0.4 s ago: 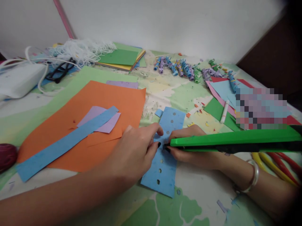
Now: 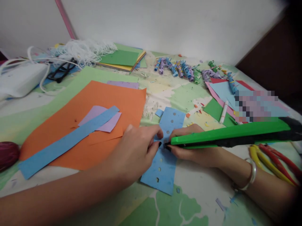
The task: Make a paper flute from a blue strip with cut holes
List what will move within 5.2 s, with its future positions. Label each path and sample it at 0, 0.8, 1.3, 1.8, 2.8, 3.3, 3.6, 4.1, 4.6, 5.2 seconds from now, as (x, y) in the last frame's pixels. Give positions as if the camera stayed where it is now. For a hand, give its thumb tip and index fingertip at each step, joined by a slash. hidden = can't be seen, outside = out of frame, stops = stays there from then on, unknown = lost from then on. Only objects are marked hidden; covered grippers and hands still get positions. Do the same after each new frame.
blue paper strip with holes: (164, 151) (164, 150) (164, 149) (166, 145) (166, 146) (161, 144) (162, 145) (162, 144) (157, 144) (157, 145)
green utility knife: (235, 135) (237, 142) (239, 143) (240, 137) (243, 144) (240, 141) (243, 144) (245, 142) (243, 142) (244, 147)
left hand: (156, 141)/(161, 141) (155, 140)/(161, 143) (156, 140)/(161, 143) (166, 164)/(169, 141) (162, 153)/(165, 130) (140, 116)/(147, 109) (144, 118)/(147, 111) (141, 118)/(151, 114) (144, 119)/(144, 110) (141, 120)/(148, 109)
right hand: (171, 149)/(174, 152) (171, 147)/(172, 152) (170, 147)/(172, 152) (172, 143)/(176, 147) (173, 145)/(176, 149) (172, 145)/(177, 151) (173, 144)/(180, 151) stops

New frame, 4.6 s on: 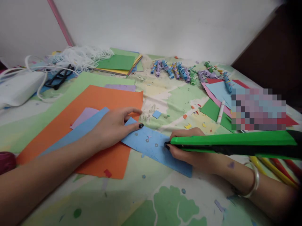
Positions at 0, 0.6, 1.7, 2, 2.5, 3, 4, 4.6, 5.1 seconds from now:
blue paper strip with holes: (155, 147) (154, 148) (151, 155) (152, 155) (151, 154) (151, 154) (152, 154) (149, 157) (145, 172)
green utility knife: (238, 143) (240, 148) (232, 133) (235, 137) (236, 134) (238, 140) (239, 140) (241, 156) (237, 144)
left hand: (140, 123)/(141, 113) (137, 123)/(145, 112) (155, 141)/(138, 139) (154, 140)/(138, 139) (153, 140)/(138, 138) (154, 139)/(138, 138) (154, 140)/(139, 138) (152, 143)/(135, 146) (153, 149)/(139, 154)

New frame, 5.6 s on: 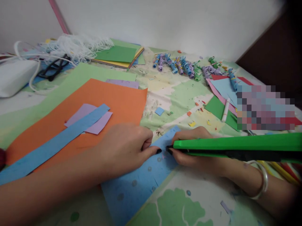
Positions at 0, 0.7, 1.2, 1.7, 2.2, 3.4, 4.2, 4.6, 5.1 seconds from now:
blue paper strip with holes: (147, 171) (146, 171) (157, 175) (158, 175) (166, 175) (176, 147) hidden hidden hidden
green utility knife: (241, 146) (244, 153) (245, 139) (247, 144) (249, 143) hidden hidden hidden hidden
left hand: (156, 147)/(141, 151) (156, 147)/(141, 152) (157, 143)/(148, 149) (157, 143)/(146, 148) (159, 148)/(148, 153) (169, 104)/(163, 113) unknown

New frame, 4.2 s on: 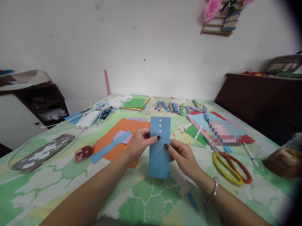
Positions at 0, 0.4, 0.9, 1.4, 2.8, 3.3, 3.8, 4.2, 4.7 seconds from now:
blue paper strip with holes: (159, 148) (162, 157) (163, 161) (164, 159) (165, 161) (158, 163) (156, 154) (155, 151) (156, 148)
green utility knife: hidden hidden hidden hidden hidden hidden hidden (182, 143) (177, 158)
left hand: (160, 137)/(161, 137) (164, 145)/(164, 144) (163, 146)/(164, 148) (163, 147)/(165, 145) (165, 144)/(167, 140) (164, 143)/(165, 137) (161, 140)/(162, 138) (160, 136)/(161, 133) (157, 135)/(156, 136)
right hand: (166, 146)/(169, 155) (168, 147)/(166, 153) (169, 148)/(169, 157) (170, 149)/(167, 155) (180, 134)/(183, 140) unknown

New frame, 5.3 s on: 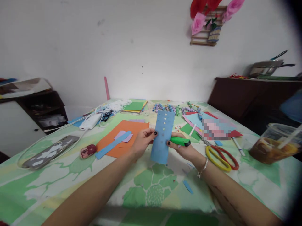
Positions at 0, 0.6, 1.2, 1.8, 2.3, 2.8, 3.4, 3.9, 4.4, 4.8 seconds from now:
blue paper strip with holes: (162, 137) (163, 135) (162, 135) (160, 135) (163, 139) (166, 137) (163, 132) (166, 130) (166, 132) (169, 137)
green utility knife: (179, 141) (176, 142) (175, 141) (169, 149) stops
left hand: (159, 132)/(160, 135) (159, 131)/(162, 135) (160, 131)/(162, 133) (161, 132)/(162, 137) (166, 149)/(168, 143) (161, 139)/(162, 143) (158, 131)/(160, 135) (163, 139)/(160, 127) (161, 142)/(167, 136) (163, 147)/(171, 139)
right hand: (167, 143)/(165, 143) (165, 143)/(163, 141) (166, 141)/(167, 139) (178, 130)/(173, 124) (176, 131)/(178, 132) (176, 128)/(177, 128) (169, 136)/(169, 133) (165, 139)/(167, 140) (165, 138)/(173, 128) (172, 132)/(180, 126)

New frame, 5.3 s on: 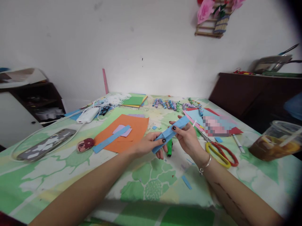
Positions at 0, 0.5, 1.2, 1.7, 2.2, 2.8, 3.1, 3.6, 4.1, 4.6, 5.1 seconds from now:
left hand: (169, 140)/(166, 143) (168, 137)/(166, 144) (170, 140)/(170, 145) (165, 137)/(168, 133) (164, 139)/(166, 139) (159, 139)/(160, 138) (159, 138)/(160, 135) (163, 138)/(164, 132) (161, 140)/(168, 140) (163, 134)/(162, 142) (167, 139)/(162, 144)
right hand: (174, 126)/(179, 117) (171, 129)/(172, 125) (170, 131)/(171, 130) (168, 132)/(168, 129) (167, 132)/(168, 132) (168, 127)/(168, 133) (166, 128)/(167, 132) (166, 130)/(166, 131) (172, 125)/(172, 128) (170, 127)/(170, 128) (172, 128)/(171, 129)

